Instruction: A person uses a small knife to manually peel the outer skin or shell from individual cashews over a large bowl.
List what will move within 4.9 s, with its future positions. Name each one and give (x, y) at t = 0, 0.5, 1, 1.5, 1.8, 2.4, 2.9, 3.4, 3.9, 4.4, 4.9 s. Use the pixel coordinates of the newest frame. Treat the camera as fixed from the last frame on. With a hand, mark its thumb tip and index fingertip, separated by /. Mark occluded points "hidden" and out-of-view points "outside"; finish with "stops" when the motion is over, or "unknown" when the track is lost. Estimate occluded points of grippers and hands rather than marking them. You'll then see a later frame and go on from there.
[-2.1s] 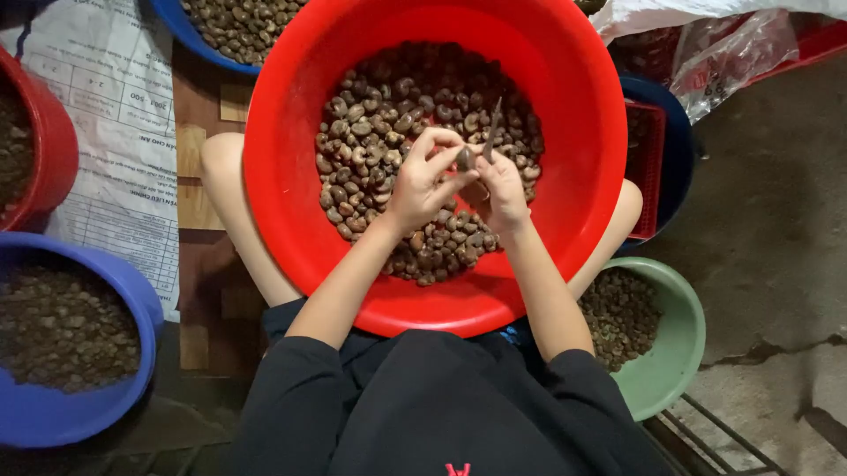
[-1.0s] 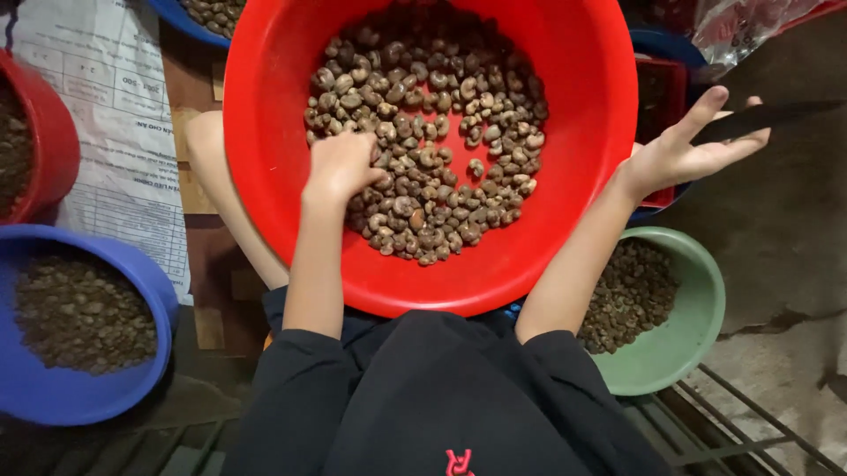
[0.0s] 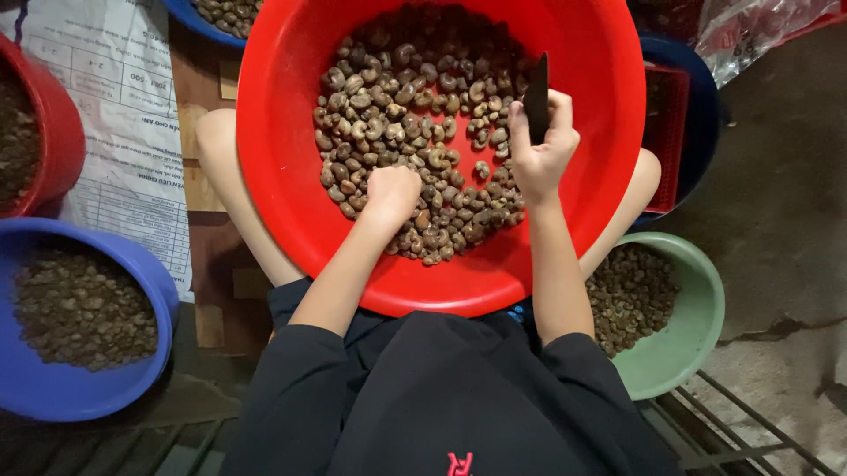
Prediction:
small dark knife: (537, 103) (483, 119) (459, 108) (458, 113) (473, 108) (487, 116) (463, 113) (474, 116) (466, 118) (458, 121) (454, 125)
brown cashew: hidden (448, 134) (425, 112) (427, 116) (444, 130) (452, 133) (436, 116) (448, 122) (449, 141) (437, 129) (433, 126)
left hand: (404, 192)/(400, 192) (444, 146)/(440, 133) (427, 125)/(424, 104) (429, 128)/(425, 108) (448, 141)/(450, 123) (446, 140)/(458, 145) (442, 134)/(434, 112) (446, 142)/(441, 117) (447, 157)/(448, 133) (437, 133)/(439, 150) (438, 131)/(439, 144)
right hand: (515, 107)/(527, 102) (464, 135)/(465, 129) (470, 126)/(483, 135) (468, 132)/(482, 145) (474, 123)/(481, 132) (471, 131)/(463, 121) (474, 130)/(476, 125) (479, 127)/(483, 129) (465, 136)/(455, 145) (460, 133)/(452, 150) (457, 134)/(468, 147)

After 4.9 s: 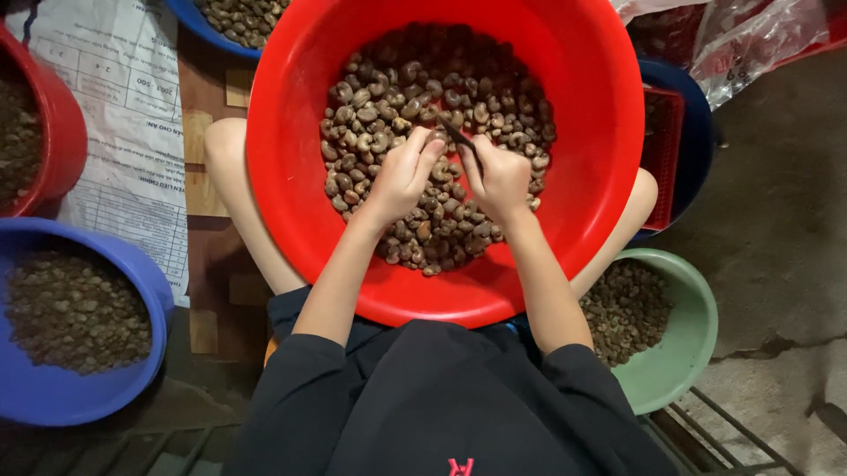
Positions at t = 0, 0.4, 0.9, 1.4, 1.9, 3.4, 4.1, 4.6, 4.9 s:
small dark knife: (458, 135) (473, 130) (478, 134) (472, 133) (465, 130) (718, 71) (526, 78) (493, 99) (485, 98)
brown cashew: (438, 136) (448, 140) (449, 163) (444, 136) (440, 125) hidden hidden hidden hidden
left hand: (443, 140)/(443, 153) (453, 150)/(448, 153) (461, 176)/(448, 158) (448, 147)/(449, 167) (450, 140)/(440, 155) (353, 166)/(338, 131) (437, 145)/(427, 132) (454, 120)/(456, 104) (450, 124)/(461, 112)
right hand: (461, 144)/(471, 157) (474, 141)/(484, 149) (462, 145)/(471, 157) (468, 146)/(471, 148) (469, 140)/(476, 150) (695, 79)/(724, 74) (506, 92)/(515, 95) (469, 121)/(472, 108) (467, 119)/(467, 107)

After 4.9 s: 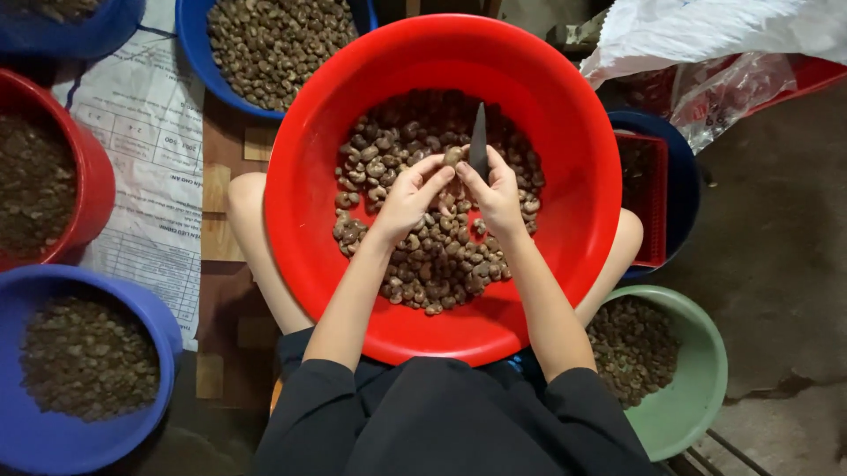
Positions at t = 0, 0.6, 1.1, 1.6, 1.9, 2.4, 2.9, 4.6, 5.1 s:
small dark knife: (479, 145) (468, 144) (478, 144) (487, 146) (483, 150) (453, 153) (482, 139) (715, 173) (551, 137)
brown cashew: (453, 156) (430, 145) (446, 160) (458, 169) (452, 165) (422, 143) (453, 164) hidden hidden
left hand: (449, 169)/(458, 158) (430, 156)/(437, 153) (447, 175)/(440, 160) (459, 183)/(459, 159) (451, 174)/(454, 155) (424, 154)/(417, 133) (452, 175)/(448, 154) (447, 204)/(449, 199) (460, 193)/(457, 177)
right hand: (463, 164)/(463, 154) (481, 162)/(481, 161) (484, 158)/(490, 168) (464, 167)/(468, 169) (459, 167)/(464, 161) (459, 160)/(471, 171) (473, 155)/(470, 169) (687, 156)/(732, 162) (529, 145)/(530, 146)

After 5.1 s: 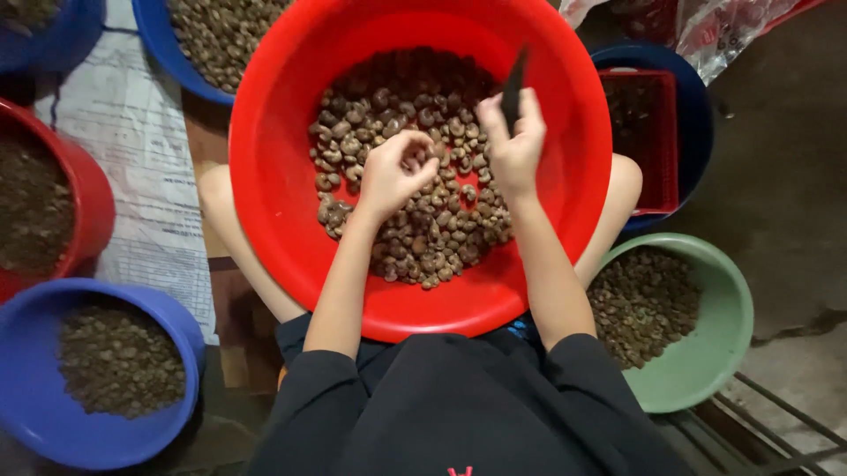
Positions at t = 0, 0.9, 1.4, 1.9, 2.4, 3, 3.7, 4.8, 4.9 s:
small dark knife: (512, 95) (430, 119) (453, 110) (458, 115) (443, 130) (444, 119) (436, 121) (637, 91) (618, 87)
brown cashew: hidden (391, 122) (435, 152) (415, 122) (409, 133) (426, 156) (415, 133) hidden hidden
left hand: (430, 166)/(425, 150) (394, 138)/(391, 114) (431, 160)/(428, 140) (408, 136)/(422, 133) (410, 149)/(414, 139) (427, 171)/(421, 147) (417, 145)/(423, 135) (438, 169)/(429, 151) (455, 186)/(449, 173)
right hand: (489, 106)/(491, 107) (443, 134)/(452, 138) (441, 126)/(442, 143) (441, 129)/(448, 135) (440, 136)/(449, 141) (435, 145)/(431, 149) (439, 133)/(446, 142) (611, 86)/(637, 78) (587, 79)/(611, 74)

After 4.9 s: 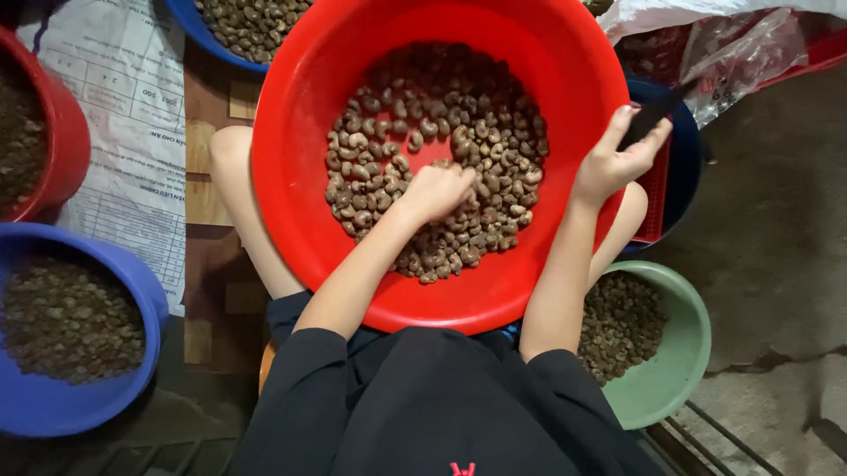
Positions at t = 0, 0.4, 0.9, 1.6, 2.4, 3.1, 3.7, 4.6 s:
small dark knife: (652, 115) (569, 97) (489, 110) (479, 134) (497, 132) (474, 117) (496, 109) (523, 116)
brown cashew: hidden hidden (467, 130) (457, 126) (470, 143) (438, 110) (467, 138) (483, 145)
left hand: (466, 186)/(463, 173) (469, 158)/(467, 146) (468, 142)/(467, 126) (452, 137)/(451, 127) (463, 155)/(461, 134) (444, 125)/(439, 104) (471, 151)/(471, 124) (479, 159)/(479, 146)
right hand: (624, 102)/(647, 101) (540, 111)/(539, 115) (477, 130)/(473, 137) (486, 141)/(499, 149) (476, 142)/(484, 155) (484, 136)/(485, 129) (480, 136)/(478, 130) (501, 134)/(500, 135)

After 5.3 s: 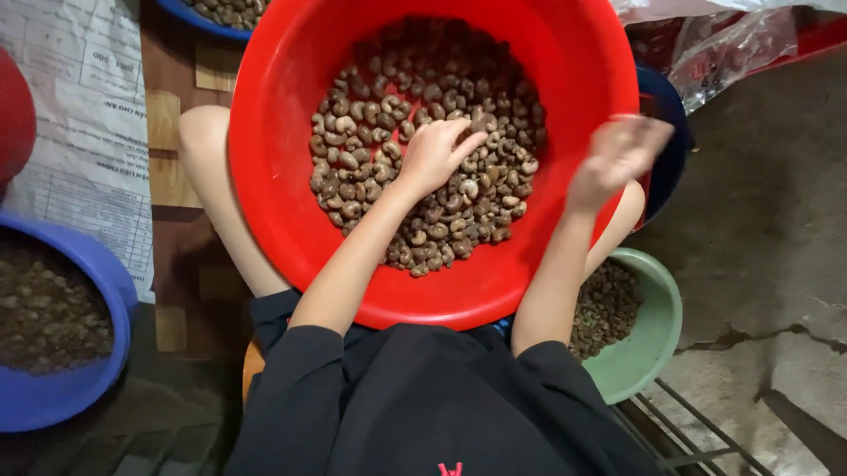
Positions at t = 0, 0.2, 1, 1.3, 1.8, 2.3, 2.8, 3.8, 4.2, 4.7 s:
small dark knife: (503, 111) (497, 113) (471, 119) (474, 117) (523, 105) (489, 115) (495, 110) (502, 120) (656, 124) (659, 123)
brown cashew: (478, 124) (466, 106) (463, 105) (465, 108) (483, 130) (450, 105) (463, 124) (490, 151) hidden hidden
left hand: (479, 138)/(472, 134) (472, 125)/(478, 129) (457, 120)/(458, 100) (458, 131)/(457, 107) (479, 156)/(484, 122) (450, 121)/(452, 97) (459, 135)/(464, 115) (485, 165)/(484, 142) (467, 158)/(462, 134) (484, 179)/(494, 162)
right hand: (623, 126)/(653, 124) (506, 130)/(502, 129) (493, 126)/(495, 132) (483, 126)/(491, 134) (495, 123)/(493, 128) (484, 131)/(493, 135) (491, 129)/(496, 134) (500, 132)/(506, 136) (626, 107)/(648, 107) (638, 107)/(647, 115)

